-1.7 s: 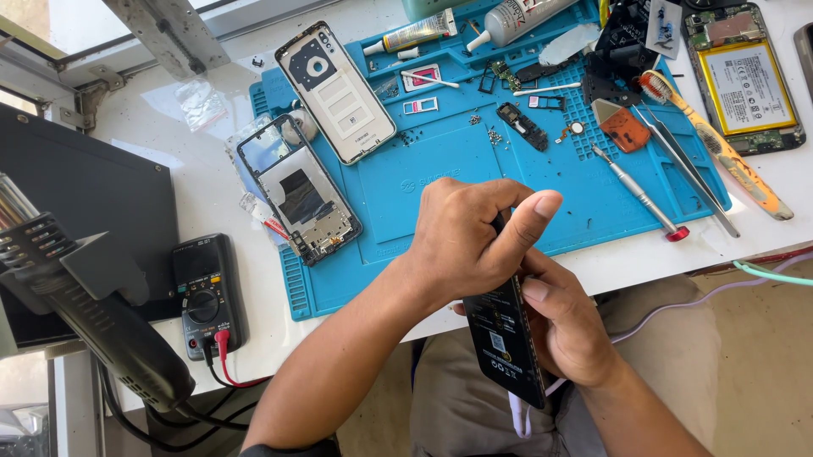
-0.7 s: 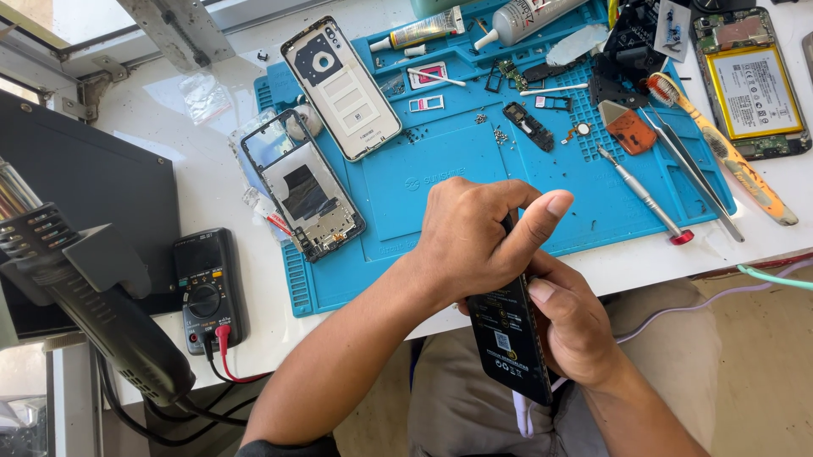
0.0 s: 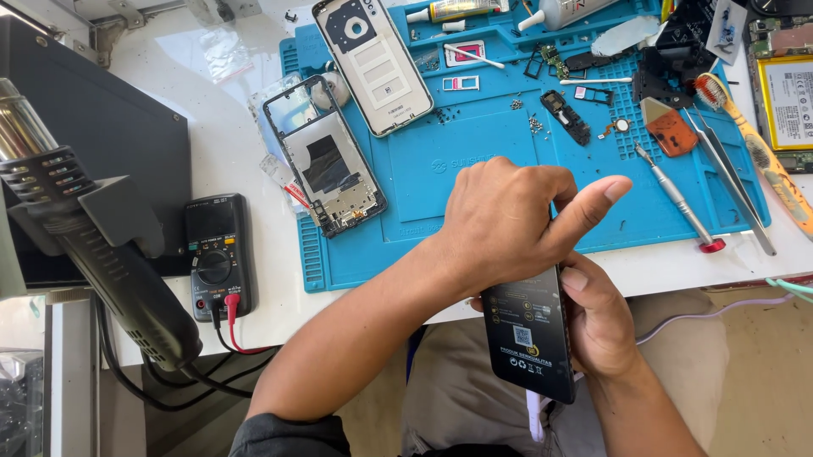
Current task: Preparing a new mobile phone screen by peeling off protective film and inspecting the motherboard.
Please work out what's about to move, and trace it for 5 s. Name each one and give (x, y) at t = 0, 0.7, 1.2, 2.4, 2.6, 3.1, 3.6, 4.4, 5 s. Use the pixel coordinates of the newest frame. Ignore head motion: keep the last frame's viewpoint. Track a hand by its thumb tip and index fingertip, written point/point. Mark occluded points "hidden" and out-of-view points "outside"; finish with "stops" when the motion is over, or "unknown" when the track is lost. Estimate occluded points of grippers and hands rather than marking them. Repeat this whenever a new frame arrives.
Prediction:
black smartphone: (525, 305) (528, 304) (533, 304) (540, 295) (570, 289) (612, 276) (603, 296) (608, 286) (605, 279)
printed screen protective film: (525, 305) (528, 304) (533, 304) (540, 295) (570, 289) (612, 276) (603, 296) (608, 286) (605, 279)
lilac charging cable: (535, 414) (538, 415) (544, 413) (559, 405) (585, 412) (602, 383) (610, 398) (601, 387) (601, 392)
left hand: (615, 194)/(548, 230) (617, 194)/(548, 228) (620, 194)/(552, 230) (624, 203)/(564, 220) (600, 247)/(593, 196) (644, 249)/(640, 218) (630, 263)/(623, 240) (647, 258)/(627, 240) (652, 240)/(604, 222)
right hand: (565, 275)/(509, 259) (567, 276)/(509, 259) (566, 279)/(512, 261) (581, 276)/(525, 264) (622, 277)/(539, 236) (674, 282)/(586, 232) (649, 306)/(599, 279) (662, 301)/(599, 261) (662, 276)/(593, 245)

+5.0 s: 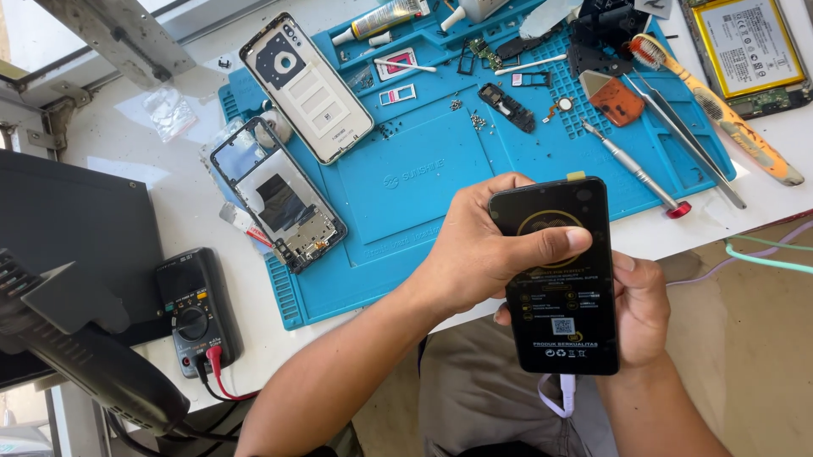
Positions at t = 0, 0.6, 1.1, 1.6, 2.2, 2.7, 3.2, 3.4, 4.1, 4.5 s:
black smartphone: (556, 275) (554, 270) (552, 270) (552, 272) (554, 274) (538, 254) (526, 272) (527, 271) (539, 271) (547, 271)
printed screen protective film: (556, 275) (554, 270) (552, 270) (552, 272) (554, 274) (538, 254) (526, 272) (523, 272) (537, 273) (548, 277)
lilac charging cable: (567, 395) (567, 388) (564, 388) (561, 385) (561, 386) (553, 367) (553, 378) (552, 378) (562, 383) (567, 382)
left hand: (583, 236)/(540, 220) (579, 229)/(542, 215) (577, 227)/(540, 214) (580, 231)/(543, 216) (581, 236)/(545, 219) (564, 219)/(525, 205) (548, 197)/(551, 176) (537, 185)/(533, 172) (546, 192)/(544, 184) (556, 209)/(551, 205)
right hand: (617, 261)/(546, 239) (612, 245)/(541, 228) (606, 238)/(536, 222) (609, 250)/(531, 231) (610, 252)/(531, 230) (598, 303)/(521, 243) (550, 337)/(515, 265) (550, 338)/(517, 264) (562, 338)/(530, 264) (570, 340)/(538, 259)

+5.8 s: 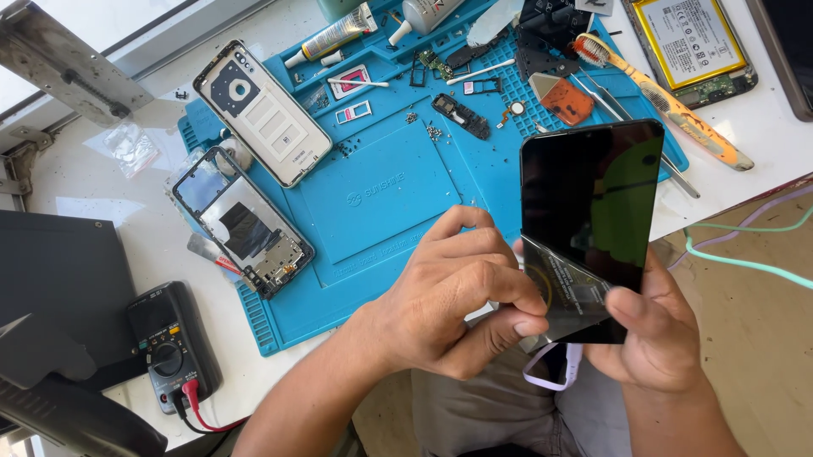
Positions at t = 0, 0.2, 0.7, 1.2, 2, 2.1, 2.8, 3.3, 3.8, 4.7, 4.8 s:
black smartphone: (587, 232) (586, 235) (564, 253) (567, 254) (583, 250) (577, 247) (578, 248) (569, 254) (581, 234) (592, 223) (593, 223)
printed screen protective film: (568, 292) (563, 299) (544, 318) (549, 322) (561, 316) (561, 316) (560, 311) (574, 259) (581, 234) (592, 223) (593, 223)
lilac charging cable: (572, 366) (570, 367) (557, 374) (561, 375) (570, 373) (570, 373) (571, 375) (572, 379) (569, 362) (558, 371) (559, 373)
left hand: (538, 319)/(535, 307) (526, 309)/(529, 293) (531, 275)/(525, 167) (553, 294)/(541, 186) (560, 341)/(559, 283) (559, 341)/(559, 281) (544, 334)/(554, 252) (491, 279)/(516, 193) (572, 325)/(530, 185) (584, 348)/(556, 220) (583, 344)/(555, 219)
right hand: (620, 298)/(590, 227) (601, 302)/(585, 234) (576, 320)/(557, 234) (580, 327)/(566, 235) (593, 323)/(580, 238) (592, 323)/(580, 239) (601, 318)/(581, 237) (672, 283)/(561, 240) (691, 265)/(581, 214) (692, 251)/(585, 206) (694, 252)/(593, 204)

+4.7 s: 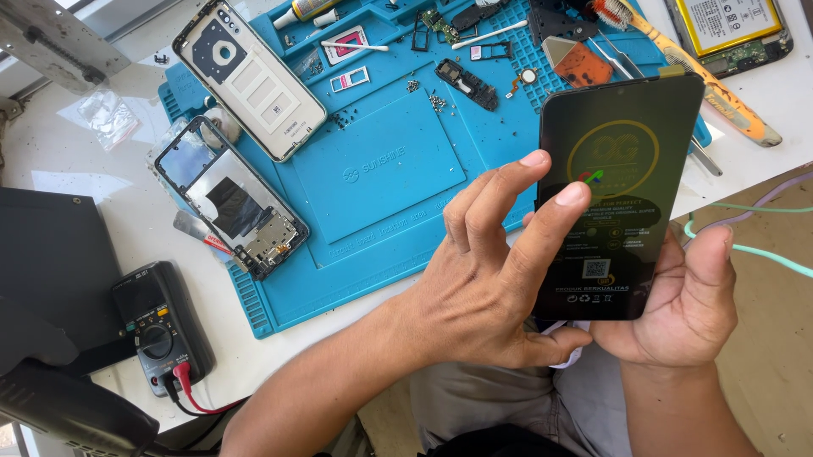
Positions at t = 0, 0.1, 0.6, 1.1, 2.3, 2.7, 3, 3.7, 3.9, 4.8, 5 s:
black smartphone: (610, 201) (609, 201) (625, 208) (613, 212) (592, 221) (595, 221) (597, 219) (619, 198) stops
printed screen protective film: (610, 201) (609, 201) (625, 208) (613, 212) (592, 221) (595, 221) (597, 219) (619, 198) stops
lilac charging cable: (568, 358) (567, 359) (563, 356) (556, 357) (561, 348) (561, 349) (562, 352) (570, 341) (571, 341) (570, 337) (570, 334)
left hand: (597, 334)/(574, 197) (596, 330)/(572, 196) (597, 328)/(562, 191) (599, 327)/(560, 189) (545, 234)/(463, 131) (538, 246)/(516, 142) (549, 266)/(532, 153) (558, 313)/(551, 164) (553, 306)/(551, 164) (542, 308)/(549, 166) (540, 305)/(549, 165)
right hand: (720, 232)/(603, 182) (721, 233)/(610, 180) (723, 243)/(627, 187) (704, 247)/(611, 190) (686, 255)/(589, 201) (689, 254)/(587, 204) (689, 257)/(586, 203) (711, 241)/(609, 179) (709, 241)/(603, 179) (706, 236)/(600, 182) (704, 236)/(592, 182)

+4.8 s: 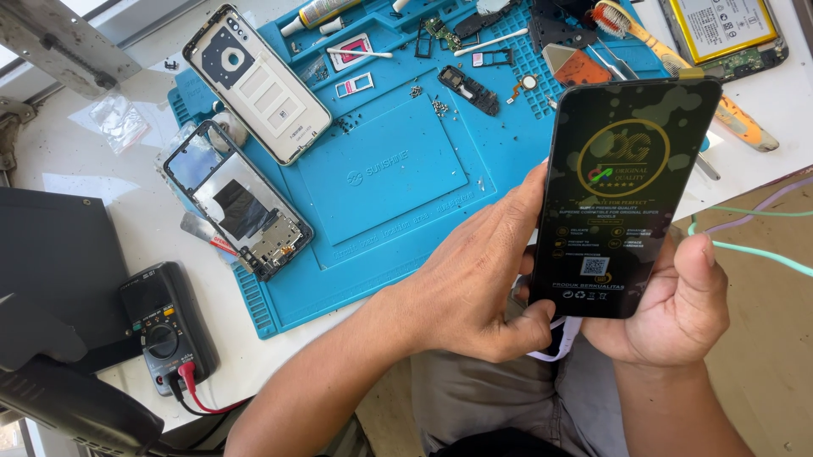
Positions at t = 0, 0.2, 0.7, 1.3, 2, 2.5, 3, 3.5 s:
black smartphone: (614, 199) (614, 200) (616, 201) (616, 201) (615, 199) (548, 220) (494, 262) (508, 277)
printed screen protective film: (614, 199) (614, 200) (616, 201) (616, 201) (615, 199) (548, 220) (491, 262) (508, 277)
lilac charging cable: (569, 338) (569, 334) (569, 335) (570, 335) (574, 339) (544, 335) (535, 362) (520, 368)
left hand: (542, 309)/(548, 169) (540, 307)/(548, 168) (534, 303)/(555, 169) (531, 297)/(558, 170) (533, 294)/(551, 168) (537, 224)/(529, 164) (495, 264)/(484, 219) (524, 251)/(499, 217)
right hand: (702, 238)/(599, 186) (699, 238)/(591, 186) (702, 238)/(589, 185) (700, 240)/(584, 191) (708, 239)/(582, 196) (630, 248)/(546, 198) (557, 323)/(510, 257) (567, 285)/(520, 271)

